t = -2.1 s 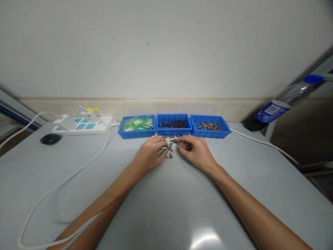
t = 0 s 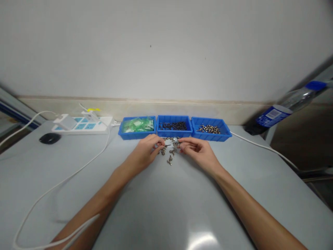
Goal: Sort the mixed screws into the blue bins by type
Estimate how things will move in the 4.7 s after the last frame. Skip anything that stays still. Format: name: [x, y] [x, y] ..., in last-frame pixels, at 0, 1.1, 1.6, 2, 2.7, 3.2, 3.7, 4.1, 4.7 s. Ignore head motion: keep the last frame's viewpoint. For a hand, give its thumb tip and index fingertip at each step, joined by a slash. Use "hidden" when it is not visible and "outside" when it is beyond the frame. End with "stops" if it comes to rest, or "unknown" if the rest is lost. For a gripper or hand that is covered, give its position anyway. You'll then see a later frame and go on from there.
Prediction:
left hand: [162, 146]/[164, 147] [164, 148]/[167, 144] [165, 150]/[168, 146] [164, 149]/[167, 145] [157, 147]/[161, 144] [174, 152]/[177, 145] [160, 153]/[167, 150] [157, 162]/[159, 167] [175, 146]/[171, 144]
right hand: [180, 147]/[177, 141] [184, 146]/[175, 139] [188, 144]/[180, 142] [187, 145]/[183, 139] [184, 130]/[183, 129] [179, 146]/[172, 137] [184, 147]/[178, 141] [187, 143]/[182, 138] [179, 154]/[177, 147]

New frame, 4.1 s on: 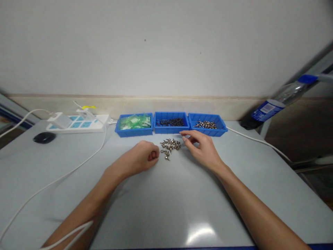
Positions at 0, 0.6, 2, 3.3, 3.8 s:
left hand: [154, 158]/[157, 163] [172, 141]/[168, 140] [161, 145]/[166, 144] [173, 146]/[168, 141] [163, 154]/[169, 154]
right hand: [184, 138]/[179, 134] [176, 149]/[173, 143] [195, 128]/[194, 124] [176, 148]/[173, 144] [193, 130]/[193, 123]

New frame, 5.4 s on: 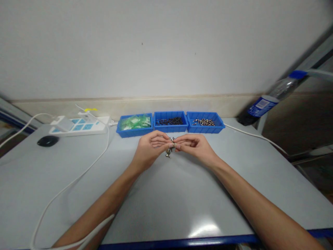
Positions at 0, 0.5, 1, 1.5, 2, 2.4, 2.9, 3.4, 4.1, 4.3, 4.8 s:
small silver screw: [173, 144] [175, 143] [183, 133] hidden hidden hidden hidden hidden hidden hidden hidden
small silver screw: hidden hidden hidden hidden [171, 142] [173, 143] [175, 143] [187, 127] hidden hidden hidden
left hand: [175, 144]/[168, 140] [176, 145]/[170, 141] [170, 149]/[174, 147] [166, 149]/[168, 152] [173, 144]/[170, 143] [175, 143]/[172, 139] [175, 144]/[170, 139] [169, 157]/[170, 154] [167, 157]/[167, 159] [167, 158]/[168, 156] [170, 153]/[171, 154]
right hand: [176, 147]/[174, 143] [177, 145]/[176, 142] [188, 130]/[184, 133] [201, 123]/[198, 120] [182, 136]/[180, 133] [175, 147]/[174, 142] [177, 144]/[174, 141] [187, 130]/[187, 125] [195, 126]/[195, 119] [194, 126]/[194, 120] [189, 130]/[187, 128]

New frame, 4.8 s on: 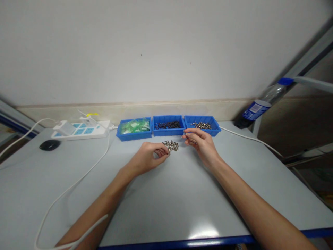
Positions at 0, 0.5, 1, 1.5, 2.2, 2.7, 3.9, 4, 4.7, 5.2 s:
small silver screw: [169, 153] [169, 148] [171, 149] [173, 146] hidden hidden hidden hidden hidden hidden
left hand: [168, 156]/[169, 156] [171, 150]/[168, 148] [171, 152]/[166, 146] [169, 149]/[169, 144] [169, 158]/[173, 156] [166, 151]/[170, 147] [170, 148]/[170, 145] [168, 150]/[173, 148] [161, 151]/[168, 148] [160, 150]/[167, 149]
right hand: [186, 133]/[184, 132] [177, 142]/[176, 140] [174, 152]/[171, 147] [177, 144]/[174, 145] [195, 127]/[193, 123] [191, 129]/[189, 128] [182, 137]/[179, 138] [190, 130]/[187, 130] [192, 131]/[190, 128] [185, 134]/[183, 133]

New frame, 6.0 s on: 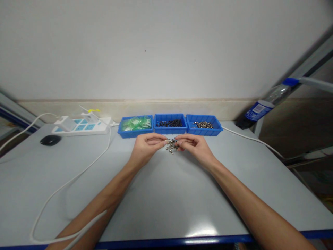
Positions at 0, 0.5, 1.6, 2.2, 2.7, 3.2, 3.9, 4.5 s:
small silver screw: hidden hidden hidden [171, 141] [173, 141] [188, 128] hidden hidden
left hand: [170, 143]/[166, 139] [173, 146]/[169, 140] [159, 146]/[164, 146] [171, 141]/[167, 136] [175, 143]/[170, 139] [167, 148]/[175, 144] [161, 146]/[165, 147] [160, 146]/[163, 141]
right hand: [176, 143]/[175, 139] [175, 147]/[172, 142] [194, 128]/[191, 126] [176, 143]/[174, 139] [176, 145]/[174, 141] [195, 126]/[190, 127] [198, 126]/[196, 122] [191, 130]/[188, 128]

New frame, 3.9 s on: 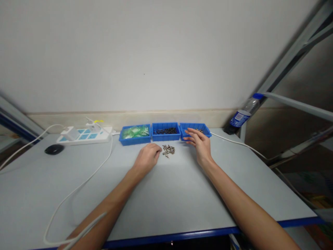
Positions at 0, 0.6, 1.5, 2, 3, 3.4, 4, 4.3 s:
small silver screw: hidden [159, 150] [168, 147] [170, 147] hidden hidden hidden hidden
left hand: [158, 152]/[162, 152] [158, 151]/[160, 147] [167, 148]/[163, 144] [168, 148]/[166, 145] [159, 151]/[164, 150] [166, 148]/[165, 144] [169, 148]/[165, 144] [169, 149]/[167, 144]
right hand: [190, 132]/[188, 129] [184, 136]/[181, 135] [170, 151]/[169, 147] [172, 148]/[171, 146] [183, 137]/[181, 135] [178, 139]/[176, 140] [172, 147]/[169, 145] [172, 147]/[169, 146]

